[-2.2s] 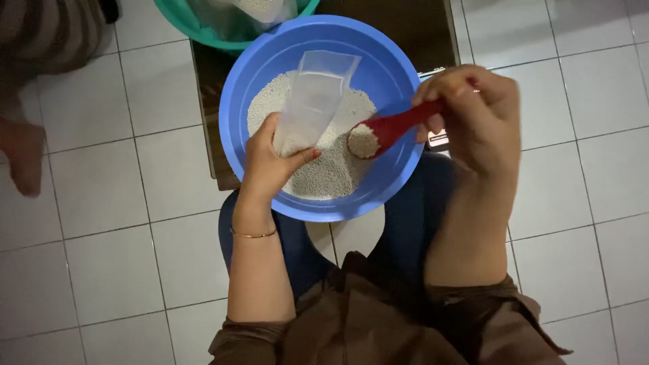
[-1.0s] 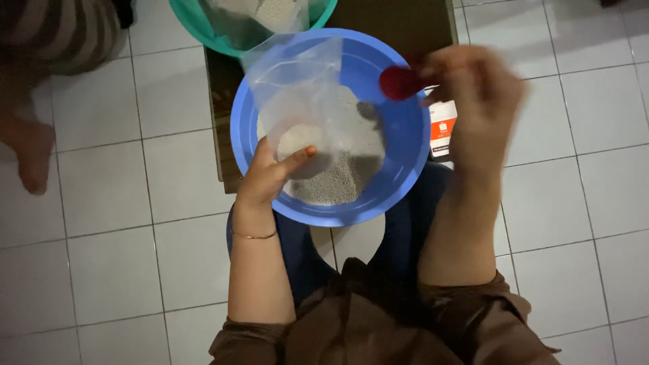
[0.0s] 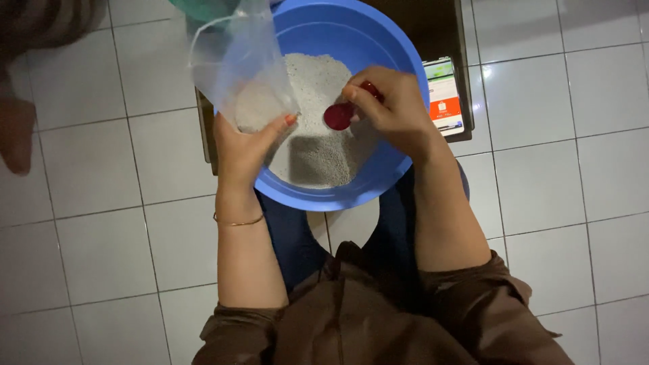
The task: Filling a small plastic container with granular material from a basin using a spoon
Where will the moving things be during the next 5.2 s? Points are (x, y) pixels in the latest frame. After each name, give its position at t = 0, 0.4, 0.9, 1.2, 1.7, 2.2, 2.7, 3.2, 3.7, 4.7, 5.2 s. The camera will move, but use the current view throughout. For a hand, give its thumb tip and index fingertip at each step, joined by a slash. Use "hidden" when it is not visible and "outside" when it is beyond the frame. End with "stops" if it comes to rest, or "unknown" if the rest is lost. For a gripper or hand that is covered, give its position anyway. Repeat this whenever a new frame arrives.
red plastic spoon: (351, 105) (326, 131) (365, 105) (406, 73) (447, 32) (382, 72) (381, 76) (321, 126) (311, 150) (443, 68) (371, 93)
clear plastic pouch: (246, 73) (251, 71) (265, 74) (287, 88) (323, 108) (313, 106) (265, 68) (262, 68) (259, 68) (320, 102) (319, 110)
left hand: (305, 113)/(257, 83) (307, 118)/(261, 87) (306, 132)/(279, 91) (314, 151)/(298, 102) (322, 172)/(320, 134) (322, 168)/(317, 121) (305, 125)/(285, 97) (304, 118)/(270, 92) (300, 116)/(264, 89) (324, 161)/(313, 126) (327, 172)/(321, 129)
right hand: (343, 88)/(343, 99) (319, 124)/(316, 130) (385, 70)/(379, 84) (458, 33)/(443, 49) (543, 2)/(508, 17) (421, 65)/(407, 68) (396, 68)/(396, 69) (315, 122)/(313, 120) (306, 145)/(298, 145) (525, 27)/(499, 49) (383, 105)/(384, 95)

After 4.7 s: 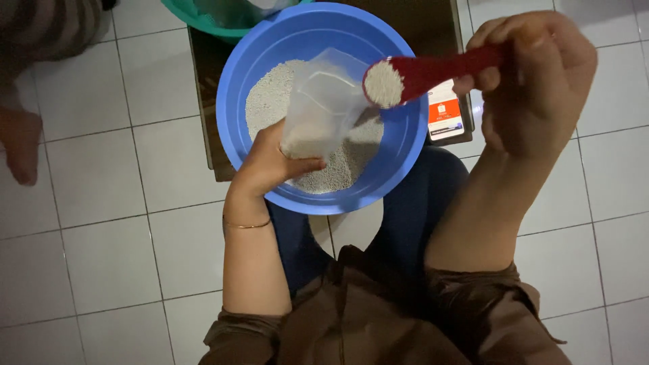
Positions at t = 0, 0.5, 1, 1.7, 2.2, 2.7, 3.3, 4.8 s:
red plastic spoon: (442, 69) (371, 94) (420, 75) (320, 129) stops
clear plastic pouch: (321, 105) (321, 113) (267, 79) (254, 86) stops
left hand: (326, 163)/(315, 129) (330, 174)/(322, 132) (308, 127)/(277, 98) (308, 123)/(268, 88) (306, 127)/(264, 88) (308, 131)/(268, 91) (309, 134)/(271, 94) (306, 129)/(268, 93)
right hand: (521, 26)/(497, 48) (383, 105)/(384, 96) (438, 56)/(432, 63) (313, 136)/(315, 137) (309, 135)/(315, 138) (309, 133)/(312, 139) stops

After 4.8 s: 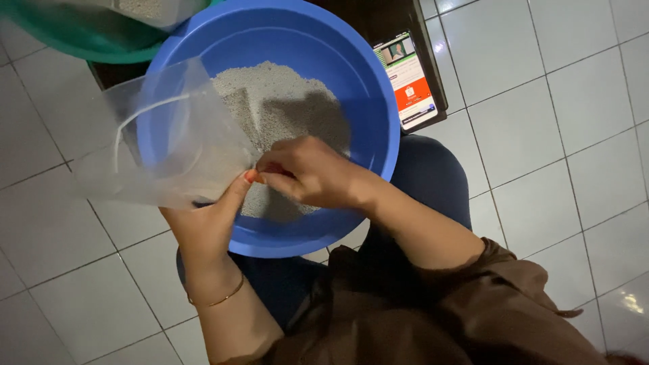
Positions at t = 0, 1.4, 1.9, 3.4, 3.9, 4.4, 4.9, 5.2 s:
red plastic spoon: (270, 169) (417, 83) (333, 167) (291, 182) (324, 153) (418, 82) (418, 127) (335, 131)
clear plastic pouch: (172, 142) (256, 131) (266, 147) (179, 125) (200, 121) (273, 140) (250, 138) (215, 132)
left hand: (255, 170)/(198, 139) (281, 188)/(252, 157) (292, 212)/(270, 166) (260, 155)/(197, 138) (260, 169)/(220, 142) (296, 205)/(271, 162) (291, 204)/(263, 161) (274, 189)/(235, 145)
right hand: (257, 177)/(261, 179) (485, 42)/(445, 57) (388, 199)/(359, 153) (280, 173)/(285, 170) (338, 122)/(331, 130) (490, 39)/(449, 57) (514, 144)/(464, 101) (334, 118)/(320, 114)

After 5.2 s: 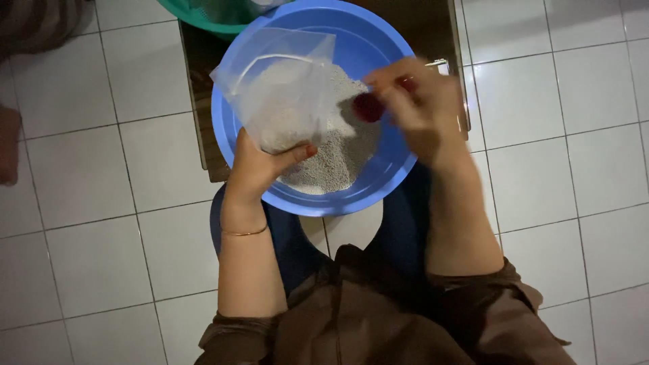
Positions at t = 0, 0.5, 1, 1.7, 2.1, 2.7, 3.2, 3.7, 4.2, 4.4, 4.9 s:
red plastic spoon: (381, 98) (322, 112) (348, 131) (359, 128) (400, 86) (393, 72) (368, 75) (364, 95) (348, 118) (365, 107) (406, 65)
clear plastic pouch: (280, 91) (283, 113) (281, 107) (288, 106) (300, 115) (289, 106) (289, 106) (288, 106) (289, 106) (291, 107) (294, 107)
left hand: (315, 149)/(290, 108) (319, 138)/(294, 101) (309, 133)/(286, 106) (316, 135)/(290, 104) (321, 141)/(298, 108) (312, 132)/(292, 107) (312, 132)/(292, 108) stops
right hand: (383, 86)/(372, 82) (317, 106)/(320, 113) (342, 123)/(339, 124) (367, 98)/(366, 107) (444, 44)/(422, 63) (419, 58)/(406, 65) (365, 76)/(360, 73) (364, 83)/(361, 87) (353, 99)/(346, 108) (380, 80)/(372, 88) (454, 31)/(426, 46)

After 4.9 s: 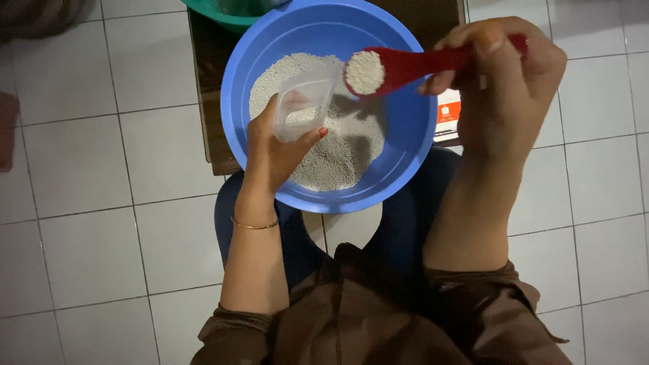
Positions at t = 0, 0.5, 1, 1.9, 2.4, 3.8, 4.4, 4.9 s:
red plastic spoon: (428, 62) (356, 87) (360, 112) (327, 131) (329, 135) (323, 139) (322, 146) (366, 126)
clear plastic pouch: (306, 102) (303, 107) (283, 94) (269, 100) (271, 101) (278, 97) (278, 96) (282, 92)
left hand: (326, 131)/(307, 102) (325, 131)/(306, 101) (314, 119)/(286, 96) (302, 114)/(268, 87) (305, 112)/(272, 83) (308, 117)/(271, 90) (307, 115)/(269, 87) (315, 116)/(286, 88)
right hand: (479, 29)/(448, 45) (364, 98)/(362, 105) (356, 99)/(356, 100) (319, 130)/(321, 139) (318, 133)/(318, 140) (319, 141)/(314, 151) (317, 152)/(318, 160) (370, 103)/(366, 110)

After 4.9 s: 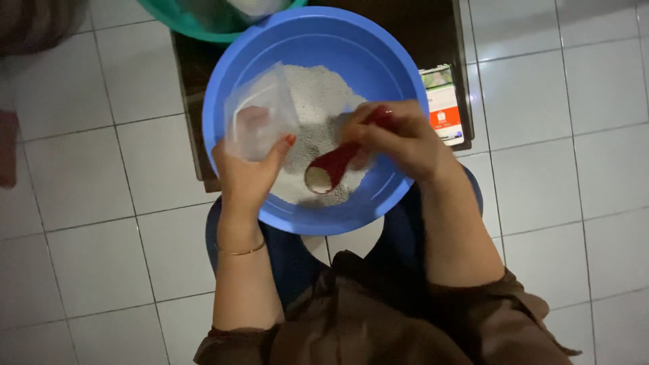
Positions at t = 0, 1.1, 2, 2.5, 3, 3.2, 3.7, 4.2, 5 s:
red plastic spoon: (346, 151) (376, 107) (335, 132) (332, 153) (390, 121) (354, 110) (358, 133) (309, 183) (370, 118)
clear plastic pouch: (261, 116) (277, 117) (265, 121) (262, 123) (280, 126) (282, 127) (264, 124) (253, 124) (275, 128)
left hand: (297, 138)/(265, 110) (298, 141)/(275, 117) (303, 143)/(260, 107) (302, 145)/(257, 107) (311, 150)/(268, 114) (315, 149)/(270, 117) (301, 141)/(259, 116) (292, 138)/(247, 110) (304, 148)/(267, 120)
right hand: (348, 128)/(345, 135) (388, 98)/(379, 99) (331, 131)/(329, 126) (331, 142)/(328, 148) (427, 94)/(402, 103) (376, 104)/(364, 91) (364, 122)/(362, 127) (304, 179)/(306, 179) (396, 100)/(377, 97)

